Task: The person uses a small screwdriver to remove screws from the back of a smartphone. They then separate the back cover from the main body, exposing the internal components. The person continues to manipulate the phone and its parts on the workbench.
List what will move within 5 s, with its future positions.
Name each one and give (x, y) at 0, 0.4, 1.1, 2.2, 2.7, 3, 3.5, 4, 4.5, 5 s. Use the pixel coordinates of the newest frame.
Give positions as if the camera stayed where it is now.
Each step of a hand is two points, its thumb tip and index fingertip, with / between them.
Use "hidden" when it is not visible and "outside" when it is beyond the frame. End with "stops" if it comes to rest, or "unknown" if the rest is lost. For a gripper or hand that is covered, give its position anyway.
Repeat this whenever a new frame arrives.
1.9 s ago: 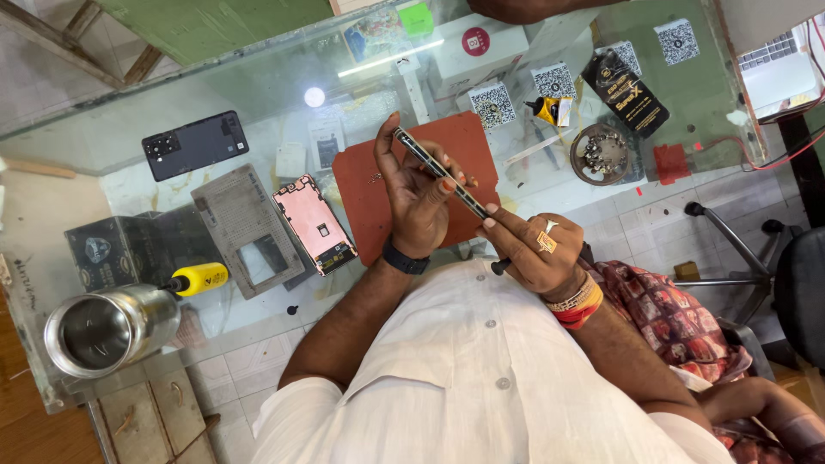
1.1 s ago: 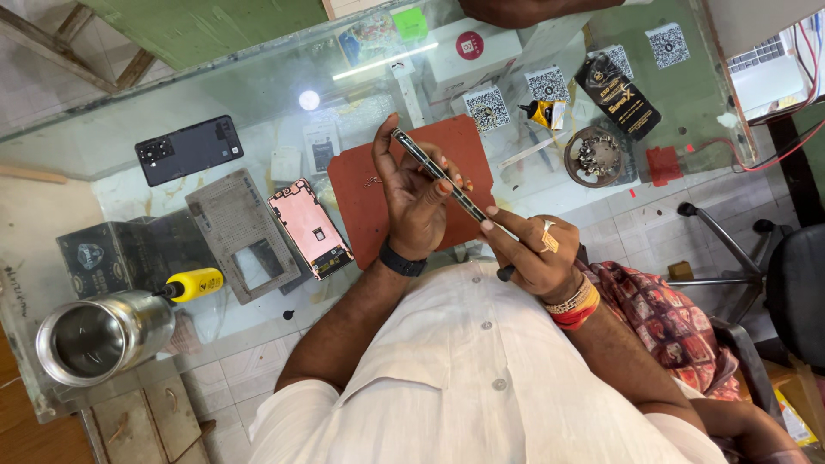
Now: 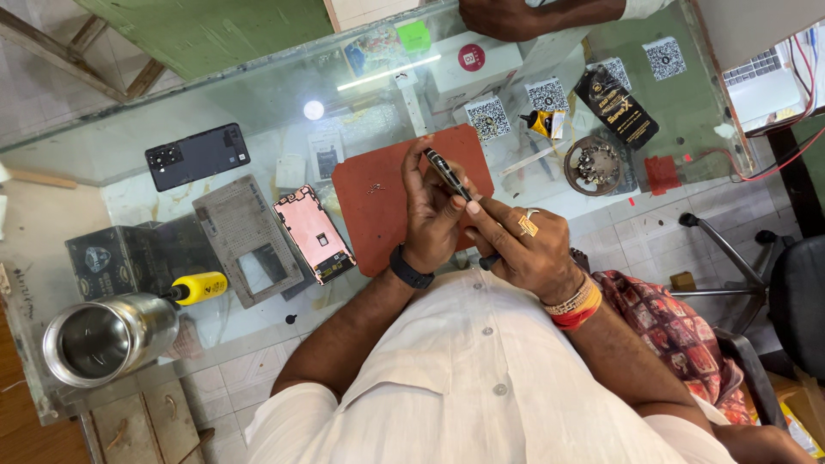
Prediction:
smartphone wrapped in rubber bands: (455, 183) (458, 185) (458, 186) (468, 203) (475, 211) (479, 212) (481, 214) (476, 212) (483, 214) (481, 205)
small dark screwdriver: (491, 260) (497, 264) (496, 259) (526, 215) (527, 206) (531, 204) (537, 200) (537, 212) (536, 206) (504, 251)
left hand: (463, 199)/(427, 138) (459, 192)/(429, 139) (457, 192)/(432, 139) (456, 198)/(437, 142) (464, 202)/(451, 147) (470, 200)/(458, 147) (466, 199)/(460, 148) (465, 193)/(456, 143) (474, 197)/(464, 146) (476, 194)/(463, 145)
right hand: (471, 229)/(471, 203) (474, 225)/(489, 217) (471, 224)/(491, 219) (478, 215)/(487, 215) (480, 211)/(479, 202) (480, 199)/(485, 196) (488, 199)/(484, 187) (486, 213)/(487, 205) (491, 189)/(493, 205) (482, 215)/(485, 195)

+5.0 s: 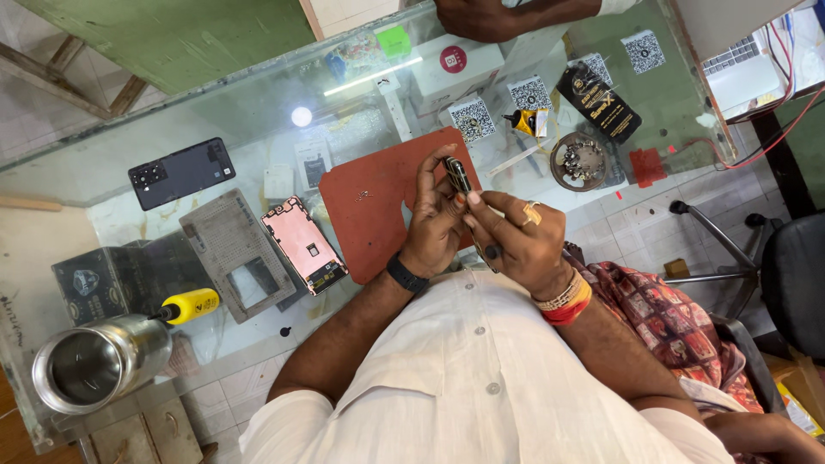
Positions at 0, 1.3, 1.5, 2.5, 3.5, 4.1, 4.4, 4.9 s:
smartphone wrapped in rubber bands: (469, 206) (455, 187) (454, 187) (452, 185) (436, 183) (432, 184) (421, 181) (417, 183)
small dark screwdriver: (494, 251) (483, 259) (488, 260) (484, 254) (481, 263) (487, 268) (507, 270) (493, 269)
left hand: (464, 195)/(449, 147) (452, 187)/(432, 143) (452, 188)/(431, 142) (450, 190)/(424, 143) (424, 178)/(401, 134) (418, 179)/(392, 132) (389, 168)/(373, 123) (394, 172)/(365, 122)
right hand: (471, 217)/(472, 197) (466, 227)/(470, 210) (464, 225)/(475, 212) (467, 219)/(473, 208) (460, 237)/(467, 219) (461, 234)/(469, 221) (469, 240)/(498, 239) (482, 242)/(469, 226)

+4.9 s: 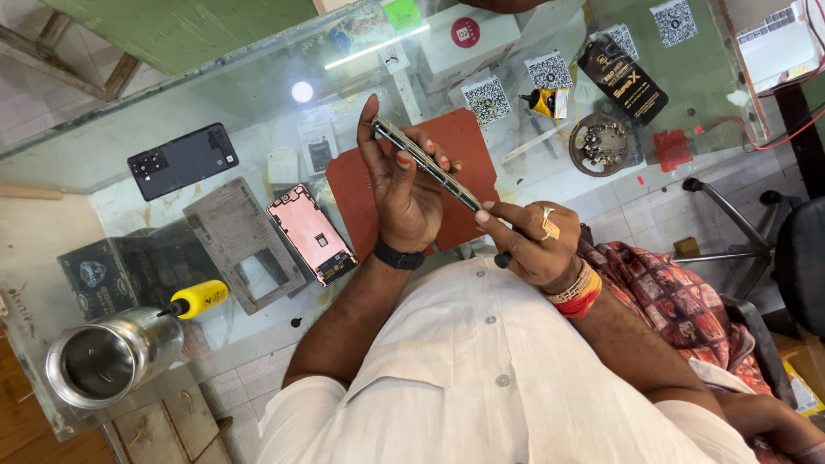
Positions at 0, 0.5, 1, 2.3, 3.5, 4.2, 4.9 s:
smartphone wrapped in rubber bands: (428, 168) (430, 170) (416, 167) (430, 168) (452, 181) (468, 174) (473, 191)
small dark screwdriver: (507, 256) (525, 251) (522, 206) (518, 209) (519, 202) (540, 185) (542, 184)
left hand: (404, 157)/(372, 102) (394, 154)/(375, 104) (362, 148)/(383, 98) (423, 151)/(418, 118) (452, 170)/(442, 121) (428, 139)/(461, 121) (479, 171)/(473, 140)
right hand: (496, 228)/(482, 213) (498, 212)/(507, 217) (472, 209)/(483, 190) (479, 215)/(469, 210) (480, 198)/(480, 210) (513, 174)/(506, 191) (520, 171)/(508, 185)

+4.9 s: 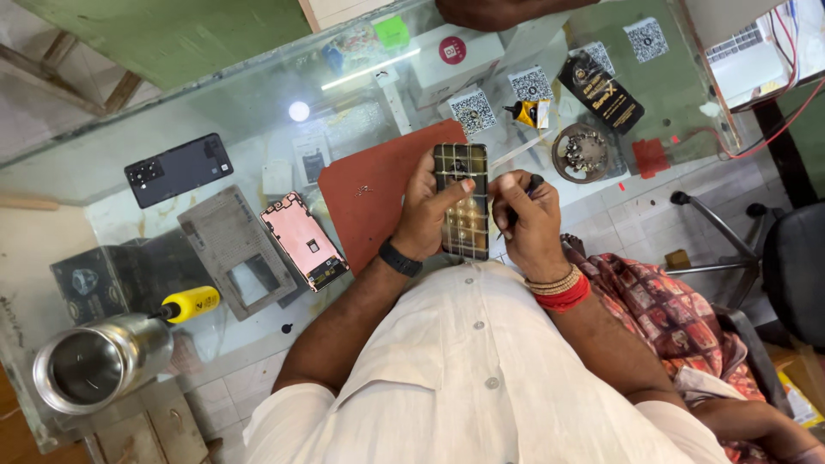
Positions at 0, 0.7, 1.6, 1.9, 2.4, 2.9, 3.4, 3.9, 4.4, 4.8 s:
smartphone wrapped in rubber bands: (463, 201) (462, 204) (448, 196) (448, 195) (445, 171) (414, 186) (423, 170) (420, 163) (420, 169) (424, 170)
small dark screwdriver: (528, 193) (531, 192) (495, 233) (505, 223) (504, 217) (505, 205) (501, 154) (489, 169) (490, 155) (490, 155)
left hand: (468, 181)/(461, 152) (461, 176)/(461, 159) (444, 180)/(440, 152) (440, 175)/(437, 148) (394, 154)/(423, 122) (362, 173)/(435, 159) (380, 151)/(433, 132) (369, 153)/(435, 129) (366, 164)/(429, 137) (376, 168)/(435, 148)
right hand: (507, 181)/(496, 195) (517, 171)/(493, 192) (468, 217)/(469, 193) (474, 212)/(475, 190) (480, 220)/(474, 198) (503, 208)/(502, 181) (501, 156)/(504, 149) (487, 180)/(487, 174) (449, 234)/(466, 214) (449, 244)/(464, 218)

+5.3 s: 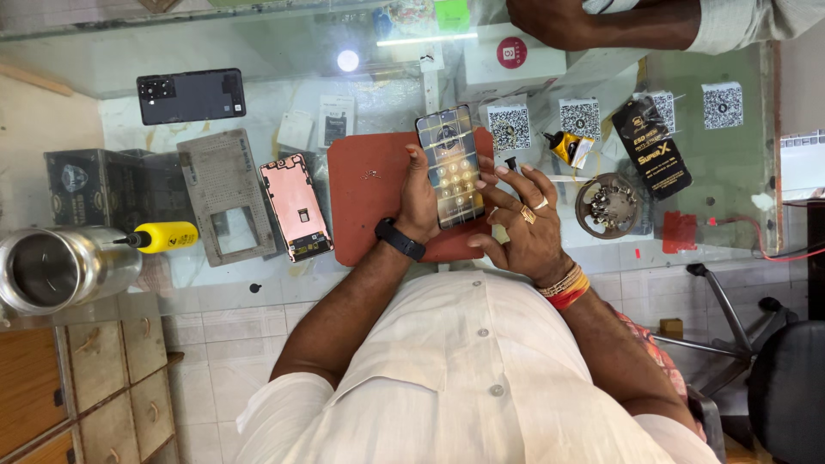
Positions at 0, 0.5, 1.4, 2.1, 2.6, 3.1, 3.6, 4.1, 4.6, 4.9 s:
smartphone wrapped in rubber bands: (451, 166) (451, 166) (452, 166) (452, 165) (449, 167) (439, 168) (441, 168) (449, 168) (451, 167) (452, 148)
left hand: (402, 147)/(480, 156) (405, 146)/(482, 157) (404, 148)/(478, 152) (404, 147)/(474, 148) (401, 147)/(477, 154) (386, 147)/(461, 136) (387, 148)/(465, 136) (396, 146)/(476, 146) (400, 147)/(474, 134) (389, 140)/(468, 101)
right hand: (463, 240)/(494, 221) (458, 243)/(489, 224) (463, 241)/(495, 222) (459, 254)/(487, 231) (494, 216)/(505, 219) (528, 395)/(537, 385) (534, 245)/(545, 254) (479, 220)/(483, 225) (493, 223)/(494, 226) (490, 214)/(499, 208)

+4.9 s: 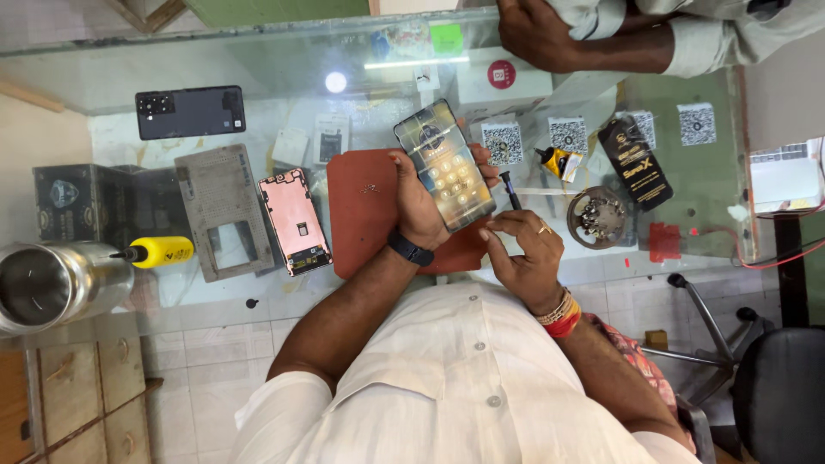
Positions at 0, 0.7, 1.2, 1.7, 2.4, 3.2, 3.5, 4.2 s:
smartphone wrapped in rubber bands: (445, 165) (468, 150) (461, 154) (460, 162) (448, 174) (449, 177) (456, 168) (470, 177)
left hand: (384, 157)/(460, 121) (406, 151)/(479, 104) (403, 153)/(473, 113) (409, 159)/(476, 123) (399, 152)/(474, 154) (400, 156)/(473, 157) (408, 145)/(482, 142) (420, 138)/(491, 146)
right hand: (483, 228)/(492, 222) (502, 214)/(510, 213) (493, 218)/(504, 216) (472, 228)/(497, 239) (461, 239)/(465, 214) (468, 235)/(493, 211) (480, 229)/(503, 226) (460, 236)/(487, 218)

